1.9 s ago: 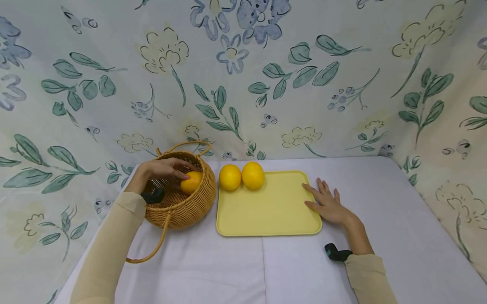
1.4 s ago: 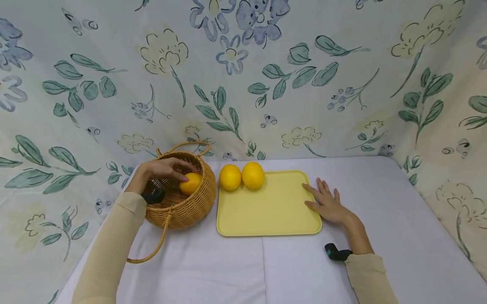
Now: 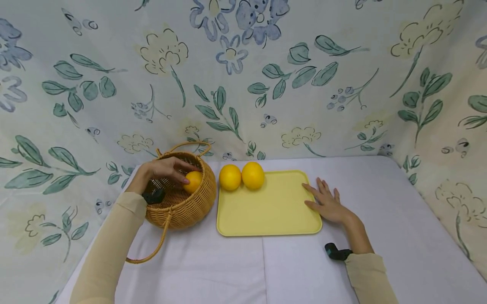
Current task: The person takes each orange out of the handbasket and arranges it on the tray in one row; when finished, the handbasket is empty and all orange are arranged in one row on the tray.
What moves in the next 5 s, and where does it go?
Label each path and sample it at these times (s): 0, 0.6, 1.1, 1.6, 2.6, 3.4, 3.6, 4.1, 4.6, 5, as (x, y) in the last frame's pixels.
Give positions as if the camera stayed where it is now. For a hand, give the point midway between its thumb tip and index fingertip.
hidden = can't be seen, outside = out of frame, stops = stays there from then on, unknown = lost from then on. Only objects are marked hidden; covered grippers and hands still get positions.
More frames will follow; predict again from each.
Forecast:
orange: (193, 182) (195, 183) (195, 183) (194, 182) (183, 177) (239, 158) (263, 166) (278, 181) (277, 179) (278, 175)
left hand: (197, 177) (198, 177) (201, 179) (200, 178) (186, 169) (243, 151) (269, 159) (288, 177) (287, 173) (287, 168)

